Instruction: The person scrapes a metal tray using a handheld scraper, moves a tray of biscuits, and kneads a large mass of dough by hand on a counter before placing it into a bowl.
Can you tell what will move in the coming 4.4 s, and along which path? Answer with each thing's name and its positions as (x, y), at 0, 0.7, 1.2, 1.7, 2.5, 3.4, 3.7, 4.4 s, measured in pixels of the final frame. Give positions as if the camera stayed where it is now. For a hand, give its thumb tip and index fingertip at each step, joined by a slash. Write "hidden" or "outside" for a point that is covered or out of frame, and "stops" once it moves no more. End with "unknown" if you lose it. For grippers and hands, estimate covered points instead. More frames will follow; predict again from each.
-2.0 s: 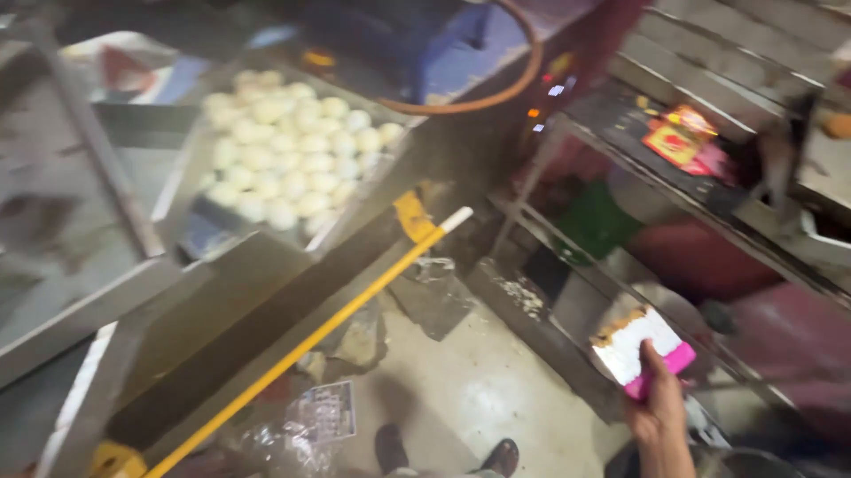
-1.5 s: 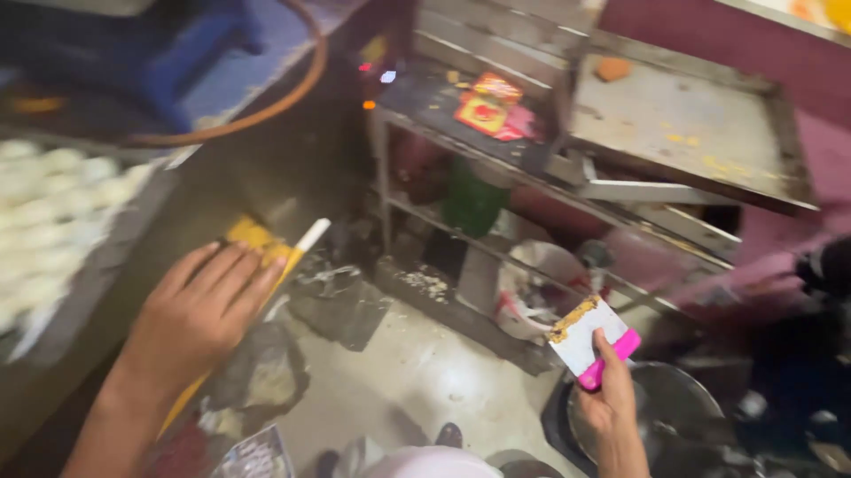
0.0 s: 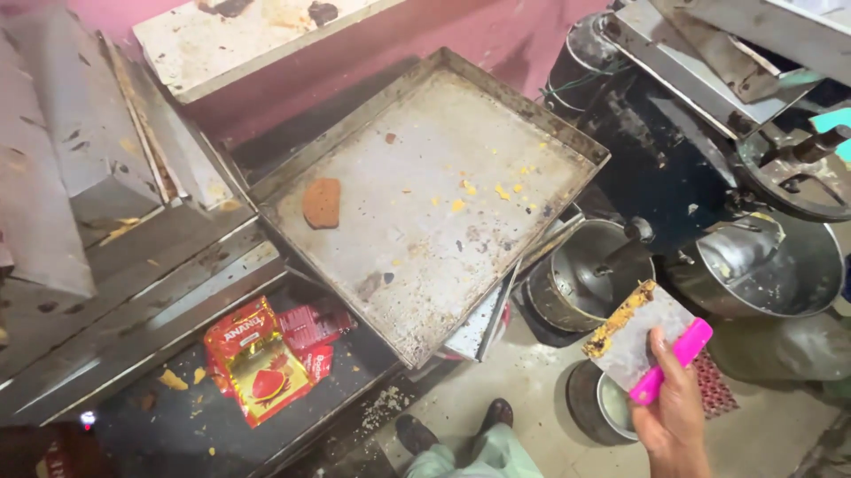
metal scraper with pink handle: (648, 343) (699, 271) (684, 162) (590, 154) (712, 232) (517, 43) (425, 79) (338, 189)
large stained metal baking tray: (428, 202) (428, 202) (428, 202) (419, 208) (544, 206) (544, 206) (445, 200) (444, 212)
right hand: (660, 335)/(655, 314) (711, 260)/(700, 254) (689, 150)/(672, 124) (599, 138)/(579, 137) (721, 223)/(705, 205) (517, 36)/(507, 29) (429, 89)/(420, 73) (350, 177)/(350, 171)

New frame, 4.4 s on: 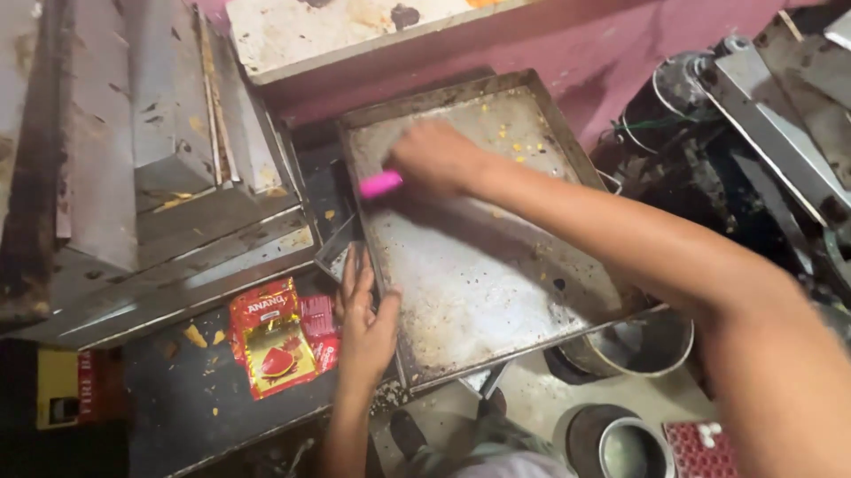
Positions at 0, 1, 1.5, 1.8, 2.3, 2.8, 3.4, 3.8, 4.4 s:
metal scraper with pink handle: (386, 195) (546, 310) (566, 281) (592, 262) (466, 139) (407, 127) (465, 233) (442, 105) (515, 258)
large stained metal baking tray: (485, 232) hidden hidden hidden (458, 252) (464, 241) (461, 247) (471, 239) (466, 244)
right hand: (400, 187)/(401, 180) (581, 312)/(579, 302) (581, 291)/(585, 272) (612, 271)/(611, 251) (483, 141)/(482, 123) (435, 120)/(427, 109) (491, 220)/(483, 210) (470, 105)/(473, 95) (547, 254)/(536, 239)

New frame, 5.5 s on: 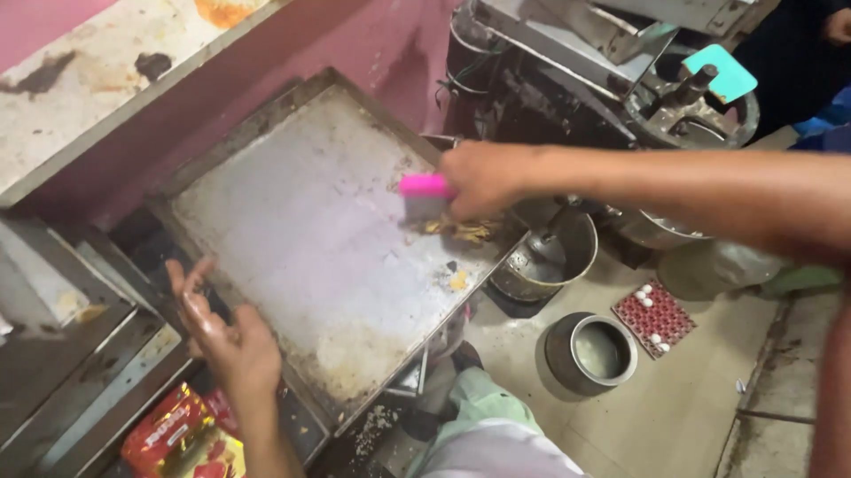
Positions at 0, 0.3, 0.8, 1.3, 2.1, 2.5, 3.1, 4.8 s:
metal scraper with pink handle: (428, 202) (470, 221) (330, 355) (328, 305) (218, 206) (330, 278) (522, 211) (481, 388)
large stained metal baking tray: (339, 246) (335, 256) (330, 256) (333, 253) (348, 256) (331, 266) (340, 261) outside
left hand: (246, 317)/(174, 271) (241, 318)/(141, 292) (223, 321)/(104, 339) (157, 365)/(83, 377) (334, 405)/(272, 365) (293, 412)/(261, 367) (250, 334)/(210, 300) unknown
right hand: (461, 221)/(458, 205) (455, 236)/(453, 175) (312, 357)/(323, 289) (308, 300)/(299, 277) (215, 201)/(210, 181) (299, 289)/(292, 250) (529, 193)/(502, 186) (440, 390)/(417, 402)

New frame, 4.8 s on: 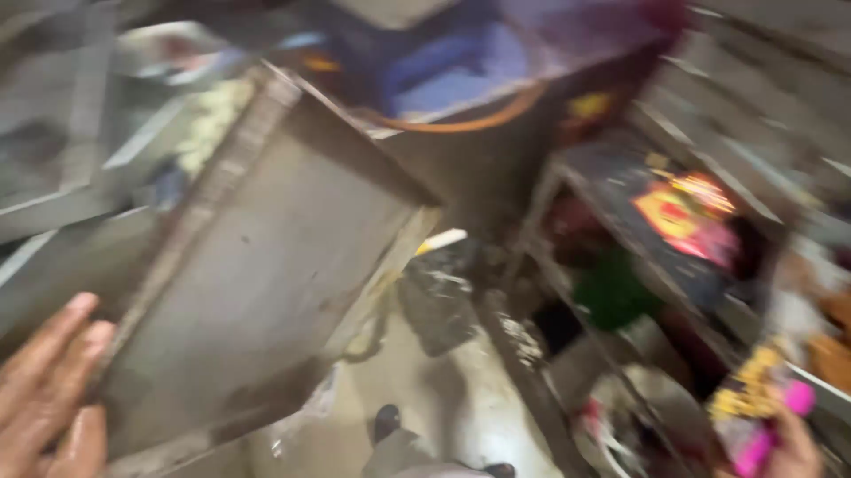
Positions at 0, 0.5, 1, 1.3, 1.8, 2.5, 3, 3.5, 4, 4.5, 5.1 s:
metal scraper with pink handle: (758, 412) (750, 456) outside outside outside outside outside outside outside outside outside
large stained metal baking tray: (259, 279) outside hidden hidden hidden hidden hidden hidden hidden hidden hidden
single brown biscuit: hidden hidden hidden (768, 266) (768, 266) (768, 266) (816, 272) outside (815, 351) outside outside
metal tray of biscuits: (818, 319) (818, 319) (818, 319) (818, 319) (818, 319) outside outside outside outside outside outside

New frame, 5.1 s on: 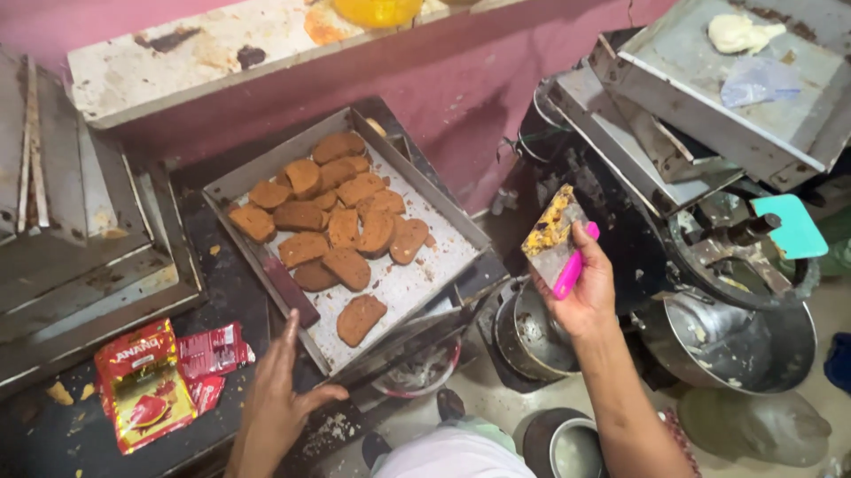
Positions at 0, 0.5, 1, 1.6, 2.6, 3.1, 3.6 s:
metal scraper with pink handle: (560, 242) (554, 241) (478, 213) (475, 217) (518, 173) (478, 203) (534, 249)
single brown biscuit: (360, 319) (323, 354) (316, 357) (318, 356) (337, 343) stops
metal tray of biscuits: (346, 239) (316, 268) (314, 270) (321, 266) (340, 253) stops
left hand: (339, 380)/(283, 311) (266, 409)/(253, 347) (269, 423)/(236, 359) (279, 415)/(234, 363) (59, 472)/outside unknown
right hand: (580, 228)/(561, 217) (552, 250)/(564, 233) (479, 233)/(475, 209) (483, 228)/(475, 213) (514, 183)/(517, 172) (483, 205)/(486, 184) (533, 250)/(539, 228)

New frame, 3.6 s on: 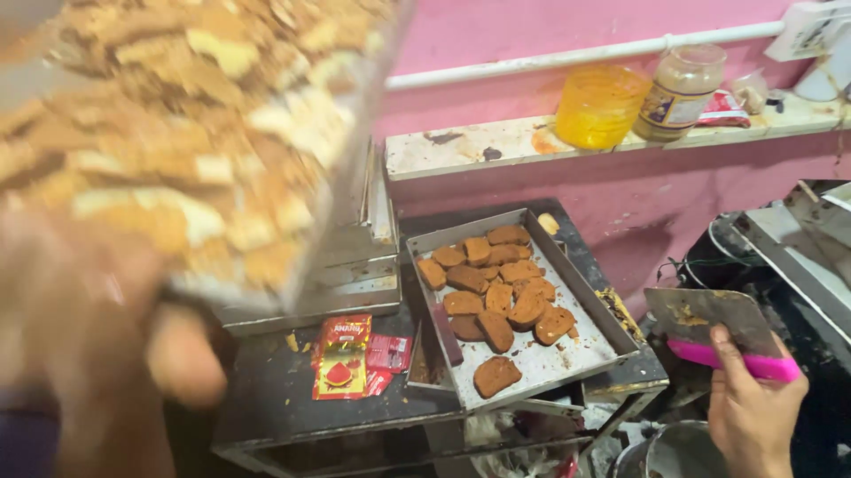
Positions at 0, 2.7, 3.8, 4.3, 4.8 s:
metal scraper with pink handle: (719, 333) (663, 391) outside (764, 466) (789, 389)
metal tray of cake scraps: (186, 133) (499, 414) (62, 365) (64, 423) (64, 423)
left hand: (173, 402)/(140, 271) outside/(392, 468) outside (184, 330)/(86, 318) unknown
right hand: (718, 333)/(727, 316) (703, 384)/(679, 358) (683, 467)/(660, 438) (824, 460)/(793, 429) (844, 372)/(811, 346)

